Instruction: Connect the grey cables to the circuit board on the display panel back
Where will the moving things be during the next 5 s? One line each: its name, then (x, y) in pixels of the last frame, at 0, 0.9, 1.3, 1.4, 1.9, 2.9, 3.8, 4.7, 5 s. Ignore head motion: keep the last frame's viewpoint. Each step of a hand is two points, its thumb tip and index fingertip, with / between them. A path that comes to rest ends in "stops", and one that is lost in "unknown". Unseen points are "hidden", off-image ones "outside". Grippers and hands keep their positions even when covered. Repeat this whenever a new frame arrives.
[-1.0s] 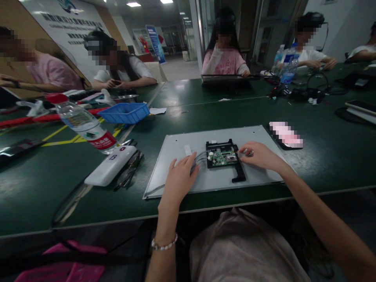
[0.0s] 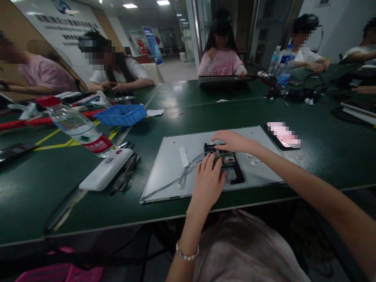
short white tape piece: (248, 150) (247, 150) (247, 150) (247, 150) (247, 150) hidden hidden (248, 150) (241, 154)
small white tape piece: (211, 143) (241, 139) (240, 139) (240, 139) (240, 138) (209, 143) stops
left hand: (224, 172)/(224, 160) (219, 154)/(219, 138) (211, 160)/(213, 138) (210, 163)/(213, 139) (210, 166)/(214, 141) (209, 167)/(212, 142) (210, 167)/(209, 142) (222, 157)/(225, 142) (226, 153)/(229, 143)
right hand: (214, 147)/(211, 141) (243, 140)/(240, 140) (243, 142)/(239, 140) (244, 141)/(239, 140) (242, 138)/(238, 138) (214, 144)/(210, 145) (221, 140)/(216, 139) (249, 149)/(247, 149) (245, 153)/(244, 150)

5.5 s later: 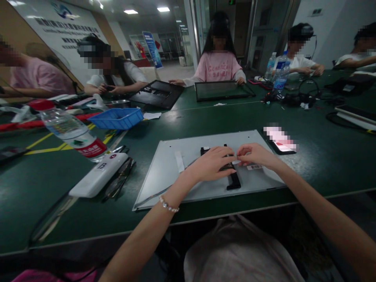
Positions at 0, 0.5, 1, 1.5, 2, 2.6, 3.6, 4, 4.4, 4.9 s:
short white tape piece: (236, 162) (238, 161) (237, 162) (237, 162) (237, 162) (242, 158) (245, 154) (245, 154) hidden hidden
left hand: (235, 172)/(238, 162) (234, 173)/(239, 166) (216, 154)/(218, 147) (208, 151)/(209, 150) (206, 146)/(207, 149) (204, 144)/(206, 144) (201, 142)/(203, 141) (196, 144)/(199, 144) (198, 146)/(201, 145) (190, 143)/(191, 143)
right hand: (237, 159)/(236, 157) (238, 159)/(237, 160) (240, 153)/(239, 154) (241, 153)/(239, 155) (240, 153)/(238, 154) (242, 157)/(241, 157) (248, 149)/(246, 150) (243, 147)/(240, 146) (211, 148)/(208, 146) (208, 148)/(207, 149)

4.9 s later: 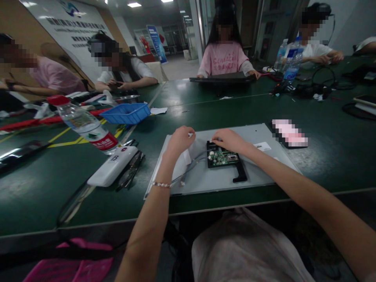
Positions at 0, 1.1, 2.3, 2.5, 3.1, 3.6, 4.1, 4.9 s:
small white tape piece: (211, 142) (212, 138) (224, 136) (223, 135) (212, 141) stops
left hand: (195, 136)/(197, 136) (198, 140)/(201, 138) (208, 144)/(209, 144) (208, 144)/(209, 144) (207, 144)/(210, 144) (207, 144)/(210, 144) (207, 144)/(210, 144) (206, 139)/(207, 135)
right hand: (214, 141)/(212, 142) (212, 141)/(210, 139) (225, 138)/(225, 135) (225, 136)/(226, 136) (216, 140)/(214, 142) (216, 140)/(214, 142) (216, 142)/(215, 144) (225, 134)/(221, 132)

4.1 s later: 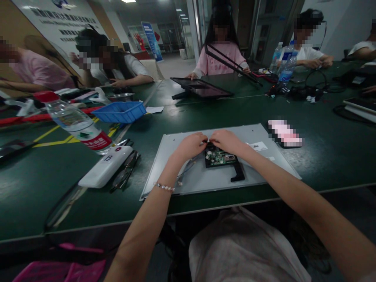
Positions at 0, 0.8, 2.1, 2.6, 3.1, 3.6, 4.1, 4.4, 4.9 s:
short white tape piece: hidden hidden (246, 144) (240, 155) stops
left hand: (205, 144)/(207, 144) (203, 139)/(204, 135) (223, 147)/(226, 145) (239, 165)/(239, 155) (250, 168)/(242, 156) (248, 170)/(242, 154) stops
right hand: (213, 142)/(212, 144) (223, 134)/(219, 132) (246, 147)/(245, 145) (241, 154)/(239, 154) (239, 153)/(235, 152) (241, 151)/(238, 153) (239, 154)/(235, 154) (240, 153)/(236, 153) (243, 156)/(237, 156)

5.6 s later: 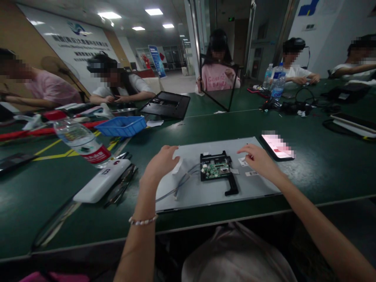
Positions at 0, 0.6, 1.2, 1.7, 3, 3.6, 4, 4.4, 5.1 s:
long white tape strip: (177, 165) (175, 168) (181, 182) (182, 180) (187, 187) (177, 167) (175, 170) stops
short white tape piece: (234, 171) (234, 171) (234, 171) (234, 171) (235, 170) (245, 162) (245, 161) stops
small white tape piece: (206, 154) (206, 154) (206, 154) (206, 154) (206, 154) (206, 154) (206, 154) (205, 155) (233, 149)
left hand: (180, 157)/(181, 149) (174, 155)/(177, 155) (175, 168)/(177, 171) (177, 170)/(177, 171) (194, 183)/(193, 177) (181, 174)/(183, 175) (184, 175)/(185, 176) (183, 176)/(187, 175) (185, 172)/(188, 166)
right hand: (248, 157)/(236, 154) (245, 158)/(237, 158) (208, 184)/(197, 180) (191, 200)/(184, 196) (239, 173)/(235, 168) (255, 165)/(249, 163) (224, 159)/(221, 156) (203, 161)/(201, 154) (235, 149)/(231, 149)

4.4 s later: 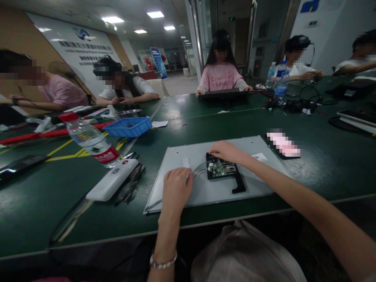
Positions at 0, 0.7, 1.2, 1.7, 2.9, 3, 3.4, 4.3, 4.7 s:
short white tape piece: (249, 159) (248, 158) (248, 158) (248, 158) hidden hidden hidden (248, 158) (242, 163)
small white tape piece: (211, 154) (239, 147) (239, 147) (237, 147) (211, 151) stops
left hand: (191, 174)/(194, 173) (193, 170)/(195, 164) (213, 151)/(213, 134) (211, 177)/(214, 149) (211, 179)/(213, 149) (211, 180)/(213, 148) (212, 180)/(211, 149) (238, 179)/(239, 164) (239, 179)/(236, 164)
right hand: (210, 159)/(207, 152) (241, 147)/(237, 147) (245, 147)/(241, 146) (241, 149)/(238, 149) (215, 153)/(214, 155) (215, 152)/(214, 155) (216, 154)/(213, 153) (256, 160)/(252, 158) (244, 162)/(242, 162)

